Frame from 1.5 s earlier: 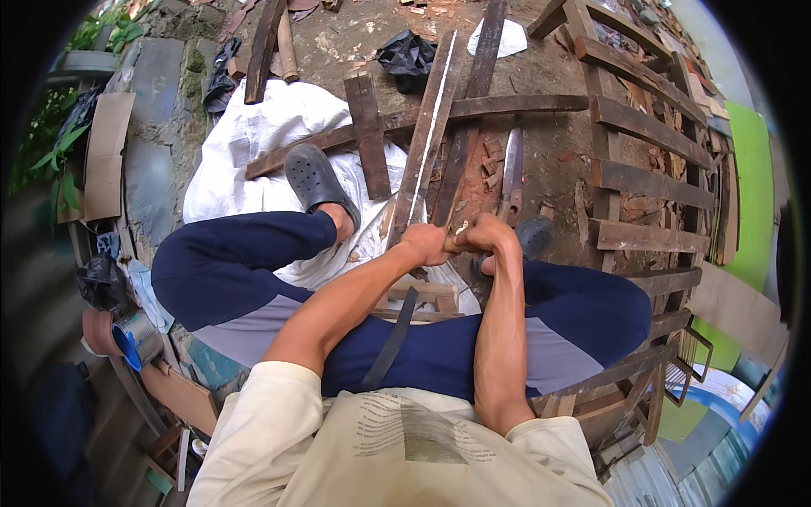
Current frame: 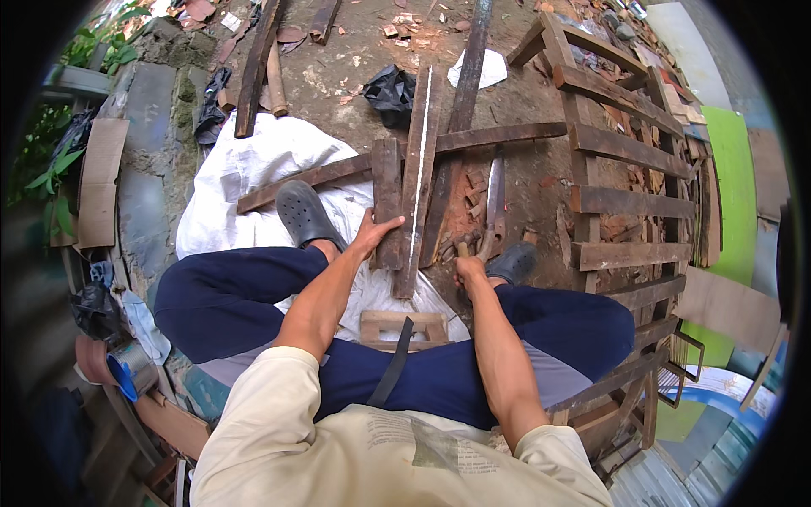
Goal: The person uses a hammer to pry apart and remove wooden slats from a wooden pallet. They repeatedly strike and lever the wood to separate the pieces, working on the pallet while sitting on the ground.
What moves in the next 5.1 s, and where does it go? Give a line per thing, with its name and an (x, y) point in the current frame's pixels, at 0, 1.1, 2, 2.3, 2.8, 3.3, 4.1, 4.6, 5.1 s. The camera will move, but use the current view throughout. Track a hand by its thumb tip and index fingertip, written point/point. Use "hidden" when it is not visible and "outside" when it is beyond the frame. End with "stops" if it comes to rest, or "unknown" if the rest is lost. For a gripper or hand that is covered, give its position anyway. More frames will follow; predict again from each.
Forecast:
claw hammer with wooden handle: (464, 252) (461, 249) (503, 244) (493, 243) (489, 219) (443, 219) stops
wooden slat with white stripe: (417, 184) (419, 179) (459, 211) (455, 229) stops
long notched wooden beam: (403, 151) (403, 151) (403, 151) (403, 151) (401, 152) (404, 143) (400, 141) (396, 137) (387, 137)
left hand: (404, 220)/(385, 210) (433, 207)/(397, 175) (440, 248)/(435, 219) (441, 257)/(438, 222) (360, 177)/(359, 154) (350, 152)/(341, 143) (347, 174)/(343, 145) (338, 162)/(334, 149) (338, 170)/(330, 149)
right hand: (455, 257)/(454, 264) (453, 259)/(449, 266) (497, 244)/(488, 251) (488, 244)/(481, 246) (470, 227)/(476, 235) (434, 236)/(446, 236) (436, 237)/(444, 240) stops

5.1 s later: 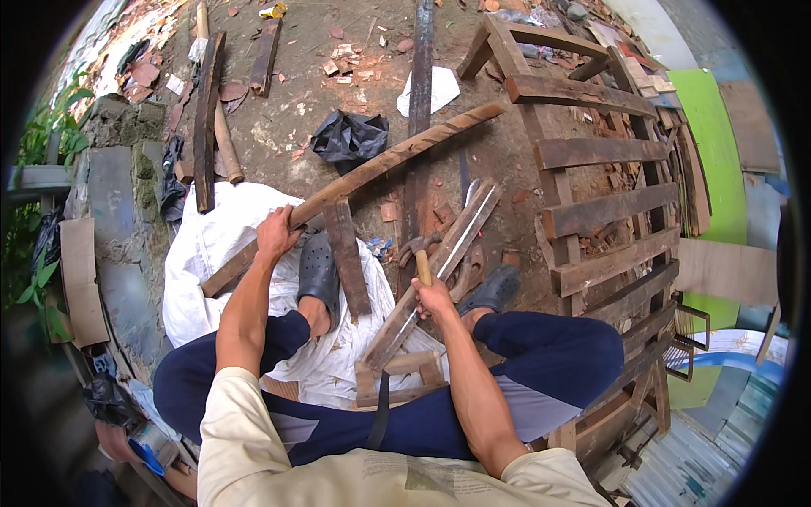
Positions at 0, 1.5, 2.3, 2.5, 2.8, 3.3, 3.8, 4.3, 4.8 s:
claw hammer with wooden handle: (422, 262) (464, 141) (423, 158) (422, 141) (423, 170) (425, 159) (424, 180) (431, 177) (453, 140)
right hand: (414, 279)/(418, 284) (444, 149)/(430, 163) (412, 162)/(429, 181) (411, 148)/(422, 165) (413, 168)/(429, 183) (421, 163)/(430, 193) (419, 182)/(428, 210) (425, 172)/(426, 197) (433, 152)/(435, 173)

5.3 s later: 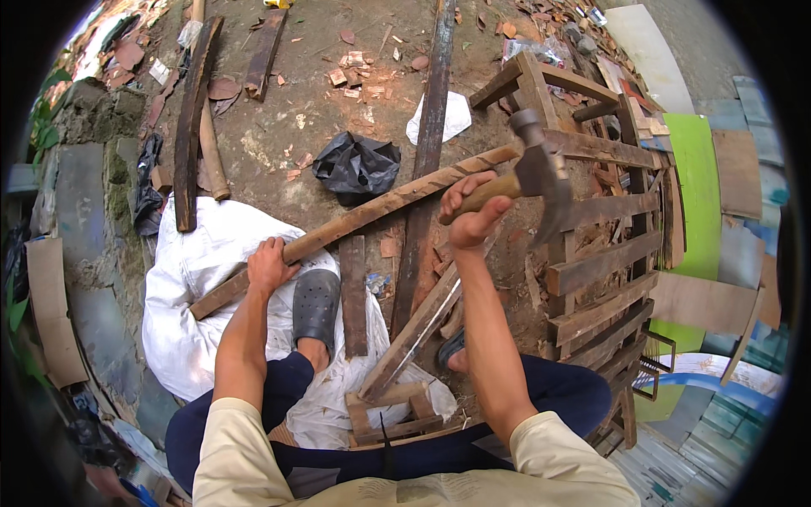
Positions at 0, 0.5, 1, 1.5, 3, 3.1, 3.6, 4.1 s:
claw hammer with wooden handle: (509, 185) (507, 200) (422, 291) (535, 301) (537, 301) (538, 301) (528, 302) (531, 305)
long notched wooden beam: (352, 219) (348, 221) (347, 218) (342, 231) (360, 228) (349, 230) (343, 204) (347, 211)
left hand: (296, 268)/(282, 248) (295, 267)/(281, 248) (305, 249)/(288, 241) (314, 267)/(283, 234) (340, 246)/(314, 221) (319, 251)/(294, 227) (297, 230)/(283, 210) (287, 231)/(283, 219)
right hand: (496, 199)/(455, 200) (492, 213)/(457, 221) (421, 292)/(428, 325) (535, 321)/(536, 339) (541, 321)/(544, 334) (541, 321)/(546, 333) (531, 322)/(539, 336) (535, 326)/(540, 339)

